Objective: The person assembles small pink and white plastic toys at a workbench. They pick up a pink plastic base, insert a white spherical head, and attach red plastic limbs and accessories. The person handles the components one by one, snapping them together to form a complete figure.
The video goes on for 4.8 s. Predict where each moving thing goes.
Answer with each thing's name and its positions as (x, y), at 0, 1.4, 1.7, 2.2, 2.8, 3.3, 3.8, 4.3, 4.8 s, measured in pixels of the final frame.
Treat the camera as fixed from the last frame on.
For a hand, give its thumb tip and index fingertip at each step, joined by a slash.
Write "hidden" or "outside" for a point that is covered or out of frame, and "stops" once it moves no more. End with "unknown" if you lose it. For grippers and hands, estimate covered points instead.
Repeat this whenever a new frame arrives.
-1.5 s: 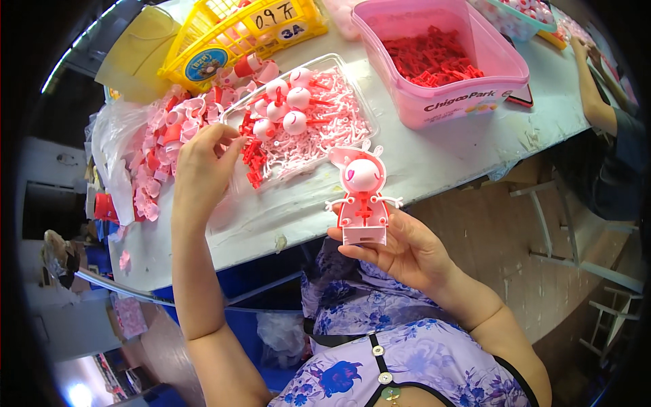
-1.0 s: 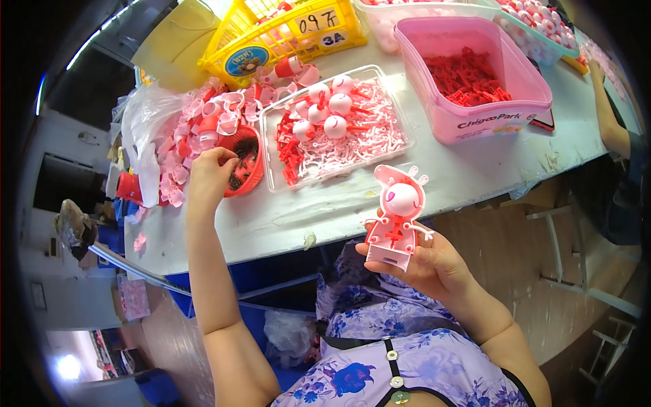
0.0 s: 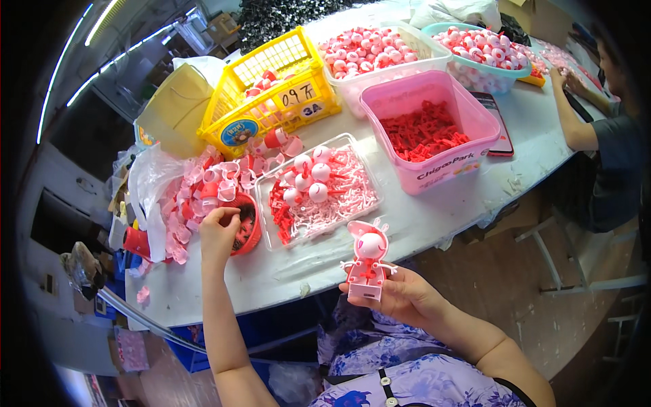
pig toy front half with head insert and arms: (367, 263) (361, 242) (370, 241) (374, 241) (376, 242) (384, 239) (371, 243) (351, 249) (350, 253)
small metal spring: hidden hidden (366, 251) (370, 248) (373, 251) (380, 248) (369, 251) (349, 256) (345, 263)
left hand: (236, 217)/(237, 212) (335, 260)/(335, 221) (221, 200)/(213, 180) (231, 182)/(218, 180) (195, 191)/(191, 189) (166, 238)/(162, 238) (180, 244)/(170, 248) (228, 274)/(208, 258) (221, 277)/(207, 266)
right hand: (384, 282)/(357, 263) (377, 260)/(353, 243) (391, 255)/(361, 241) (391, 255)/(365, 240) (393, 256)/(367, 242) (401, 253)/(373, 240) (390, 258)/(365, 243) (367, 264)/(344, 248) (365, 269)/(341, 255)

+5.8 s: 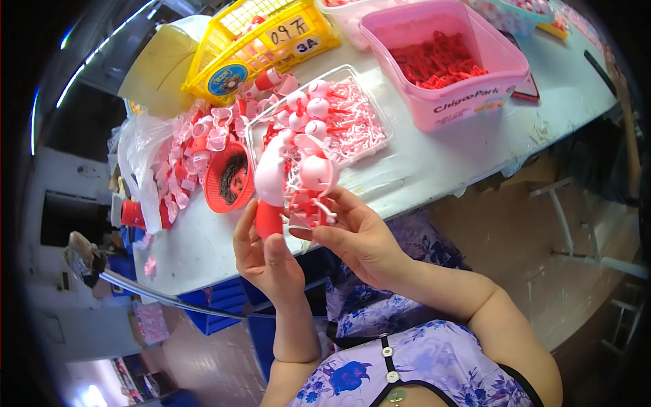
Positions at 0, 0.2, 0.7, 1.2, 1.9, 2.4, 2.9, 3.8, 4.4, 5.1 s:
pig toy front half with head insert and arms: (312, 189) (299, 183) (300, 182) (300, 183) (300, 184) (300, 184) (310, 187) (340, 252) (395, 318) (396, 323)
pink and red pig toy back shell: (271, 189) (254, 185) (259, 180) (259, 183) (259, 180) (271, 181) (288, 182) (325, 241) (392, 309) (392, 314)
left hand: (273, 241)/(250, 202) (249, 236)/(243, 198) (261, 234)/(244, 196) (256, 233)/(242, 197) (260, 229)/(246, 193) (268, 229)/(249, 195) (285, 231)/(260, 199) (336, 274)/(303, 239) (388, 332)/(385, 303) (392, 339)/(384, 310)
right hand: (317, 228)/(310, 182) (298, 237)/(299, 181) (293, 236)/(302, 176) (296, 230)/(302, 177) (296, 233)/(302, 178) (292, 236)/(299, 177) (308, 233)/(302, 186) (361, 266)/(356, 202) (404, 321)/(394, 300) (404, 330)/(398, 308)

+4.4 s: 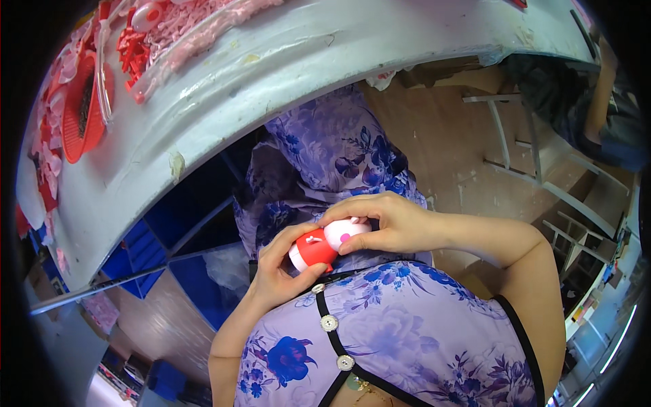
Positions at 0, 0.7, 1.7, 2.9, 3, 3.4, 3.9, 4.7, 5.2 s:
pig toy front half with head insert and arms: (330, 246) (333, 253) (342, 187) (341, 188) (340, 188) (342, 187) stops
left hand: (324, 265)/(313, 227) (331, 273)/(312, 237) (326, 213)/(324, 189) (344, 218)/(333, 181) (343, 218)/(332, 181) (348, 221)/(332, 176) (356, 226)/(338, 183) stops
right hand: (345, 252)/(325, 222) (346, 262)/(332, 233) (369, 140)/(327, 138) (348, 156)/(326, 153) (345, 157)/(325, 157) (350, 154)/(329, 153) (346, 170)/(326, 145) (342, 182)/(329, 144) (344, 172)/(333, 145)

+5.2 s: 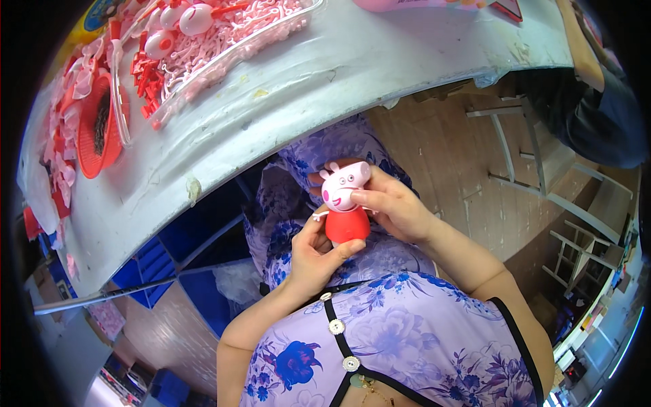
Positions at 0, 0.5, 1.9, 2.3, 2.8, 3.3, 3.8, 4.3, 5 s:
pig toy front half with head insert and arms: (346, 206) (348, 209) (286, 149) (316, 137) (323, 128) (318, 139) (316, 125) (304, 124) (306, 142)
pink and red pig toy back shell: hidden hidden (264, 131) (294, 120) (295, 108) (289, 121) (287, 108) (254, 62) (169, 72)
left hand: (361, 246)/(344, 204) (365, 251)/(349, 205) (279, 185)/(260, 134) (300, 198)/(316, 123) (299, 180)/(331, 122) (309, 183)/(330, 129) (292, 173)/(330, 117) (250, 142)/(300, 64) (208, 167)/(206, 116)
right hand: (347, 197)/(338, 170) (348, 208)/(333, 172) (294, 216)/(289, 113) (301, 185)/(291, 114) (306, 154)/(301, 108) (303, 155)/(297, 113) (310, 143)/(298, 104) (303, 154)/(291, 113) (315, 187)/(287, 158)

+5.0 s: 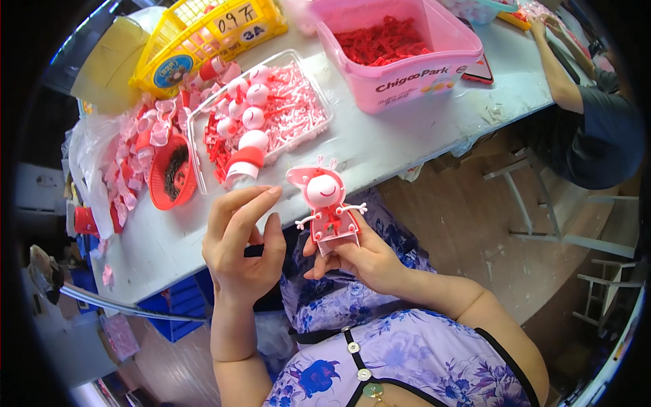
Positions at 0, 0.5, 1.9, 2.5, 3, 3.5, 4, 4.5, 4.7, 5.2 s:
pig toy front half with head insert and arms: (329, 208) (323, 210) (323, 208) (322, 206) (327, 190) (322, 183) (264, 165) (241, 166) stops
pink and red pig toy back shell: (247, 158) (247, 158) (247, 158) (247, 158) (249, 152) (234, 155) (202, 158) (197, 162) (197, 161) (203, 160)
small metal spring: (331, 226) (325, 231) (322, 229) (321, 221) (323, 205) (316, 198) hidden hidden hidden hidden
left hand: (267, 216)/(272, 187) (322, 240)/(315, 221) (320, 237)/(318, 218) (269, 209)/(257, 188) (261, 166)/(243, 143) (243, 165)/(227, 143) (190, 213)/(181, 165) (196, 222)/(176, 172) (195, 220)/(177, 172) (204, 220)/(180, 172)
right hand: (333, 237)/(317, 218) (326, 244)/(314, 213) (350, 223)/(310, 211) (350, 218)/(305, 213) (350, 205)/(314, 192) (344, 200)/(308, 180) (274, 200)/(258, 163) (241, 216)/(240, 162) (239, 212)/(239, 161) (236, 212)/(237, 162)

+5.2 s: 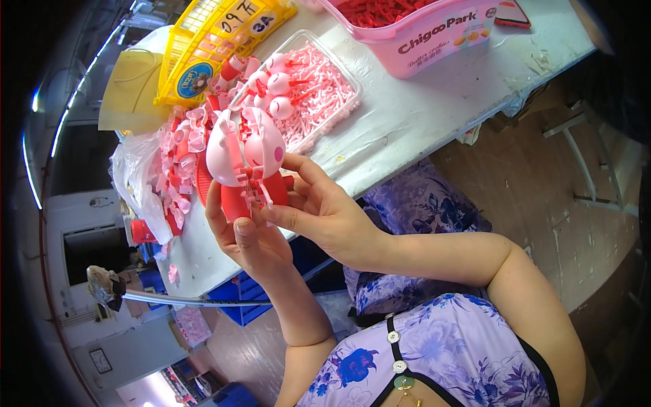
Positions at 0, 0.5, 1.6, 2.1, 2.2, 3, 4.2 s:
pig toy front half with head insert and arms: (267, 163) (272, 163) (309, 159) (346, 222) (376, 252) (411, 293) (421, 244)
pink and red pig toy back shell: (227, 168) (243, 167) (288, 153) (329, 212) (364, 240) (405, 281) hidden
left hand: (237, 225)/(212, 181) (252, 220)/(219, 184) (309, 197)/(268, 166) (352, 241)/(304, 213) (377, 271)/(346, 231) (409, 309)/(398, 278) (422, 263)/(422, 243)
right hand: (267, 213)/(266, 160) (272, 212)/(268, 159) (309, 193)/(296, 144) (351, 244)/(357, 149) (390, 261)/(375, 179) (417, 301)/(409, 275) (430, 214)/(413, 211)

